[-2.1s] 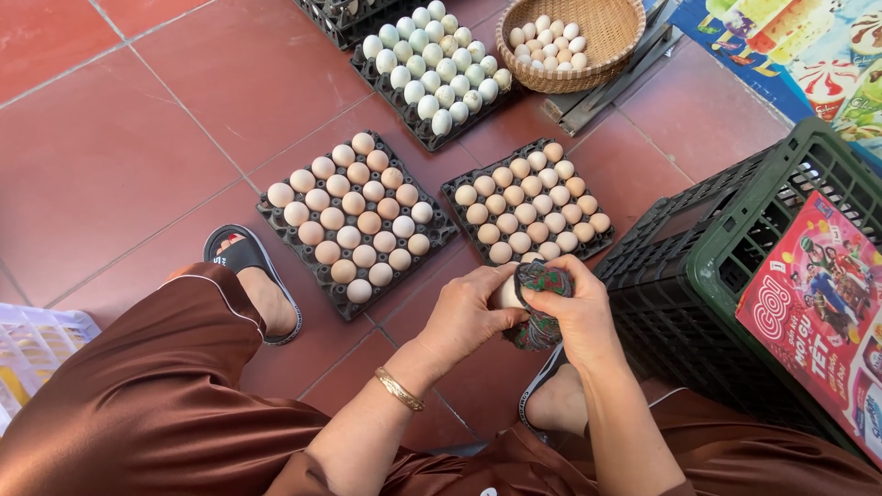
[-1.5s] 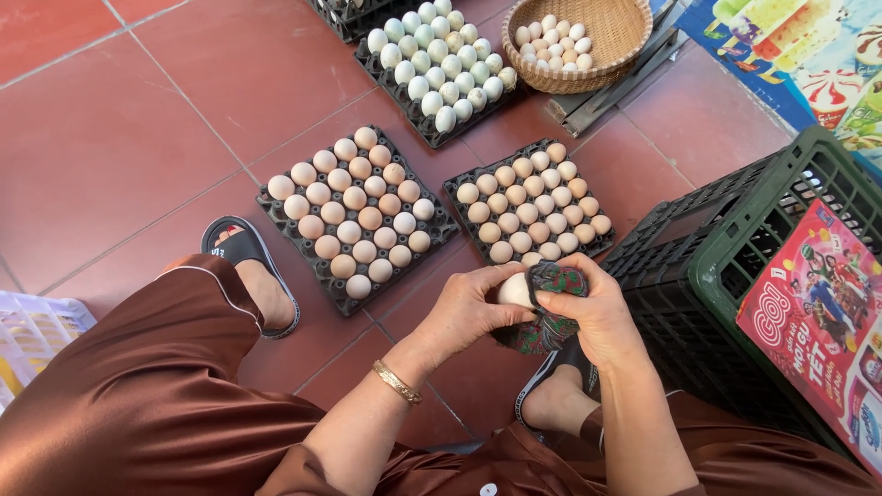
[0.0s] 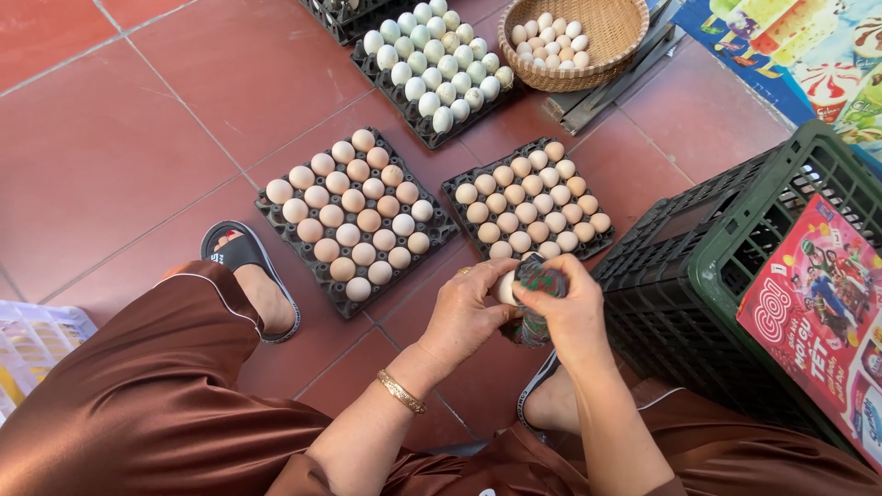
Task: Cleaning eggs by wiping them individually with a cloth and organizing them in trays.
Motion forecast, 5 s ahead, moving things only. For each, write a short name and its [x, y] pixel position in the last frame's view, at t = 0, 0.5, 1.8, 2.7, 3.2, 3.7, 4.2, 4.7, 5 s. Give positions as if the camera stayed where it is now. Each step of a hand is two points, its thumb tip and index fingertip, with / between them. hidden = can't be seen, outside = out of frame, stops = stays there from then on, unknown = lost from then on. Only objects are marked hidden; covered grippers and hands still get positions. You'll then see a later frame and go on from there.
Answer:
dark patterned cloth: [537, 293] [555, 296] [585, 291] [528, 276] [528, 274] [528, 276] [521, 285] [515, 291] [519, 297]
white egg: [509, 288] [520, 284] [493, 269] [498, 291] [499, 290] [497, 291] stops
left hand: [522, 313]/[515, 264] [535, 317]/[525, 260] [472, 249]/[510, 246] [486, 259]/[507, 284] [490, 255]/[510, 288] [488, 265]/[507, 287] stops
right hand: [513, 292]/[538, 276] [541, 273]/[559, 266] [577, 270]/[603, 261] [506, 269]/[528, 252] [505, 267]/[527, 258] [503, 269]/[527, 259] [496, 281]/[520, 267] [490, 287]/[518, 274] [491, 294]/[520, 278]

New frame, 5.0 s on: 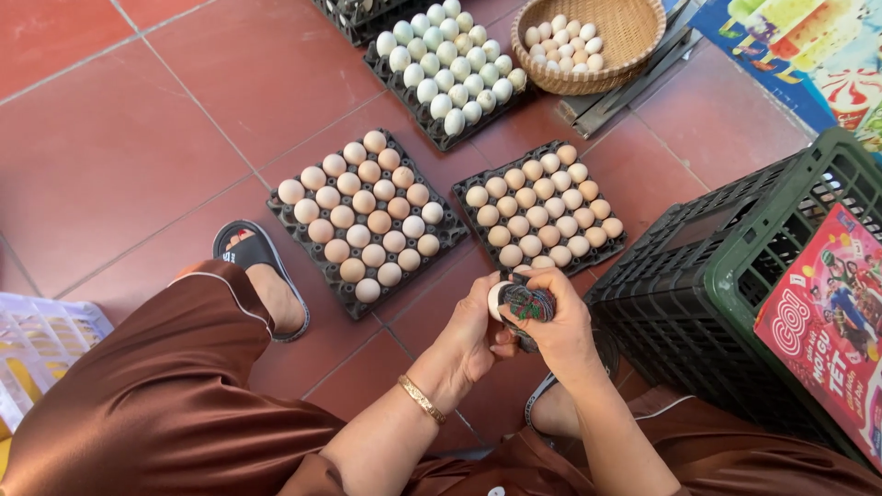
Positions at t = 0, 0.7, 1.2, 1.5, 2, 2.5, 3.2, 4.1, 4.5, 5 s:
dark patterned cloth: [526, 306] [563, 296] [550, 297] [531, 297] [523, 298] [536, 305] [571, 314] [563, 313] [554, 307] [546, 299]
white egg: [499, 300] [508, 294] [509, 295] [510, 304] [497, 292] [503, 293] [474, 289] [432, 263] [455, 226] [449, 228]
left hand: [501, 274]/[516, 297] [497, 262]/[521, 281] [485, 260]/[511, 283] [493, 275]/[509, 289] [471, 257]/[511, 274] [482, 262]/[507, 268] [465, 259]/[491, 266] [440, 254]/[431, 254] [463, 237]/[455, 217] [426, 217]/[432, 195]
right hand: [499, 303]/[528, 287] [542, 274]/[564, 271] [531, 278]/[559, 269] [516, 272]/[535, 264] [502, 303]/[527, 278] [520, 275]/[543, 266] [558, 292]/[579, 272] [557, 288]/[569, 280] [548, 283]/[556, 278] [538, 282]/[545, 275]

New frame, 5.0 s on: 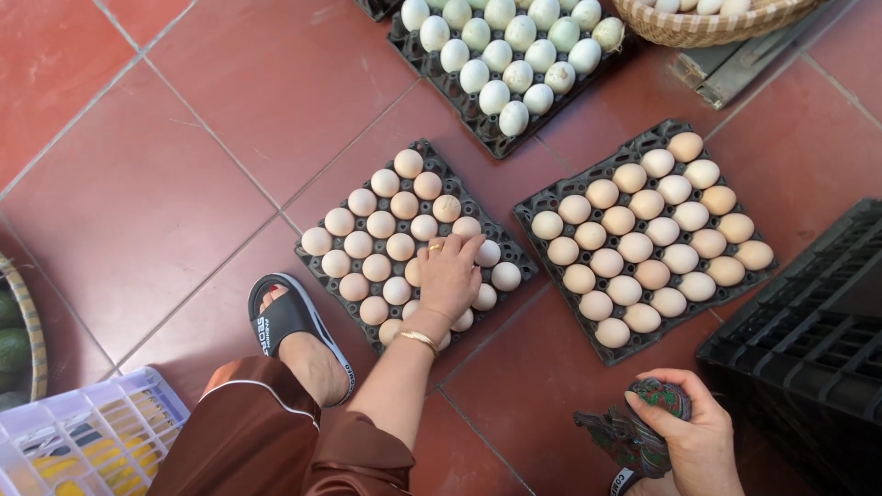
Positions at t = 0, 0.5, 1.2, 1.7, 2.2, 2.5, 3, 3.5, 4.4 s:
dark patterned cloth: [639, 424] [641, 423] [673, 474] outside outside outside outside outside outside
white egg: [488, 252] [490, 255] [574, 362] [620, 483] [623, 495] [631, 493] outside outside outside
left hand: [475, 268]/[481, 238] [483, 263]/[486, 249] [553, 371]/[583, 306] [608, 468]/[640, 458] [626, 466]/[658, 468] [632, 462]/[662, 479] [637, 471]/[664, 485] [651, 490]/[664, 495] [639, 481]/[653, 486]
right hand: [628, 395]/[639, 382] [632, 395]/[643, 383] [683, 436]/[707, 424] outside outside outside outside outside/[705, 495] [700, 462]/[745, 458]

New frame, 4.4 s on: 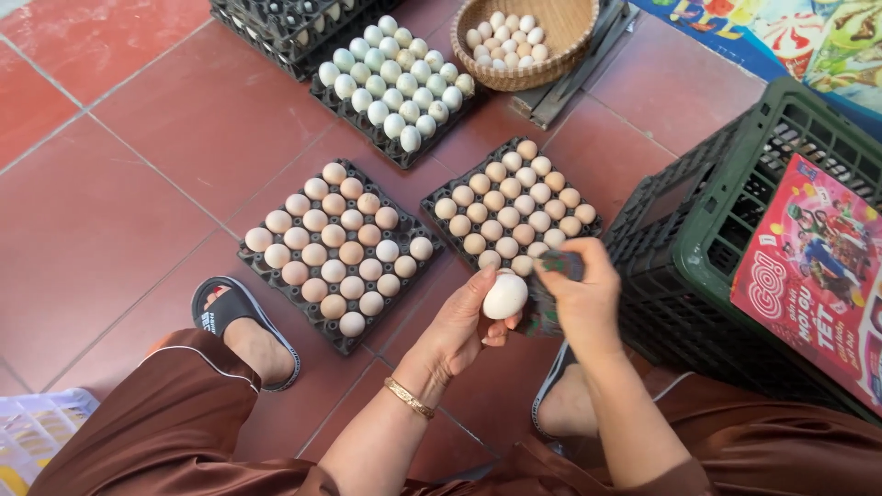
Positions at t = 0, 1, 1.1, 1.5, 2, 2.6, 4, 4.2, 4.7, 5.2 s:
dark patterned cloth: [551, 285] [515, 271] [521, 269] [526, 280] [573, 305] [566, 325] [538, 333] [530, 328] [522, 322] [514, 322]
white egg: [504, 296] [496, 295] [501, 295] [501, 298] [520, 294] [537, 303] [417, 229] [415, 224] [399, 226] [381, 221]
left hand: [496, 264]/[512, 283] [489, 255]/[502, 281] [494, 257]/[503, 279] [496, 261]/[512, 283] [531, 316]/[514, 272] [554, 336]/[534, 287] [435, 230]/[415, 222] [430, 230]/[411, 215] [409, 230]/[387, 218] [371, 212]/[388, 218]
right hand: [537, 267]/[555, 253] [502, 286]/[508, 271] [505, 279]/[513, 270] [507, 291]/[514, 259] [578, 271]/[584, 255] [555, 284]/[558, 271] [531, 298]/[530, 305] [526, 298]/[527, 302] [516, 302]/[517, 302] [513, 301]/[513, 301]

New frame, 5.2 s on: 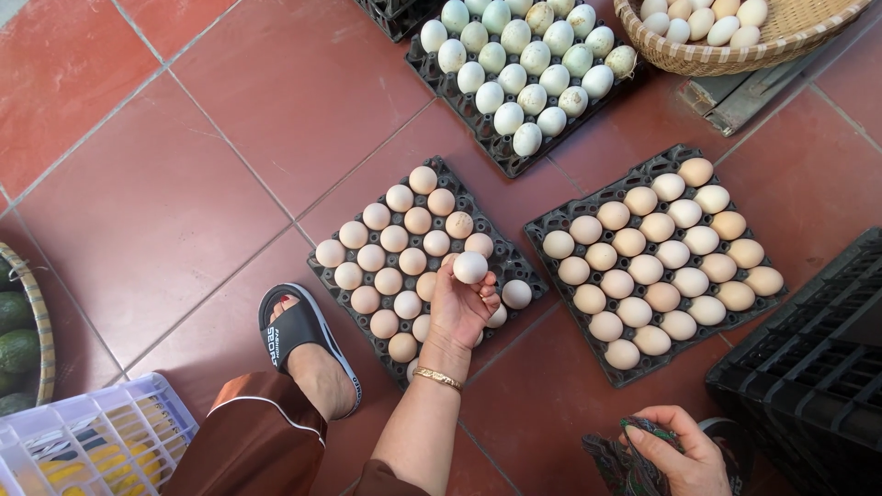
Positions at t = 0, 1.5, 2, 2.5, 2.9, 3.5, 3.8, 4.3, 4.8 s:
dark patterned cloth: [628, 456] [624, 433] [638, 474] outside outside outside outside outside outside
white egg: [470, 267] [508, 363] stops
light brown egg: [459, 225] [456, 227] [460, 332] [568, 479] outside outside [604, 452] [621, 484] outside
left hand: [460, 257]/[480, 266] [453, 239]/[443, 228] [445, 331]/[446, 331] [565, 394]/[599, 417] [625, 483]/outside [622, 493]/outside [599, 450]/[618, 455] [612, 466]/[621, 460] outside

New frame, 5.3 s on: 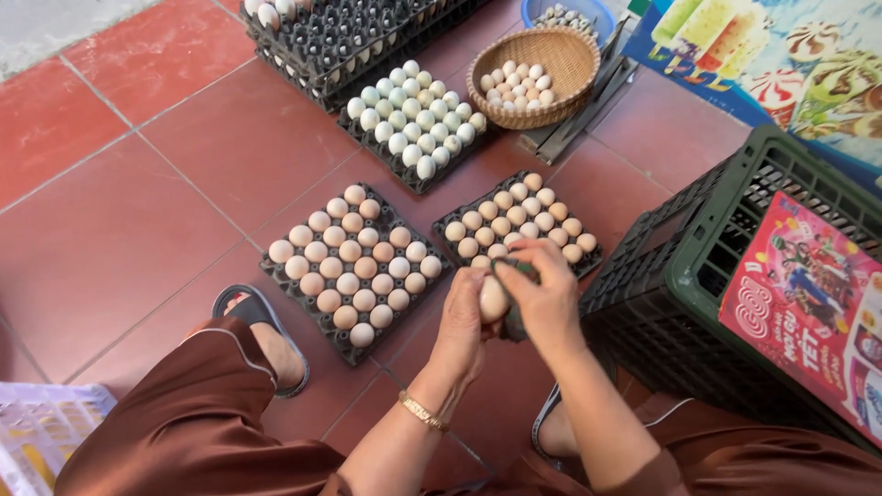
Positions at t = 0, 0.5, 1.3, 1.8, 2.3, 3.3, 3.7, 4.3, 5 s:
right hand: [499, 268]/[507, 269] [497, 277]/[507, 275] [492, 287]/[503, 278] [485, 284]/[501, 275] [510, 291]/[524, 260] [491, 280]/[502, 273] [493, 286]/[508, 282] [496, 293]/[507, 286] [512, 285]/[519, 275]

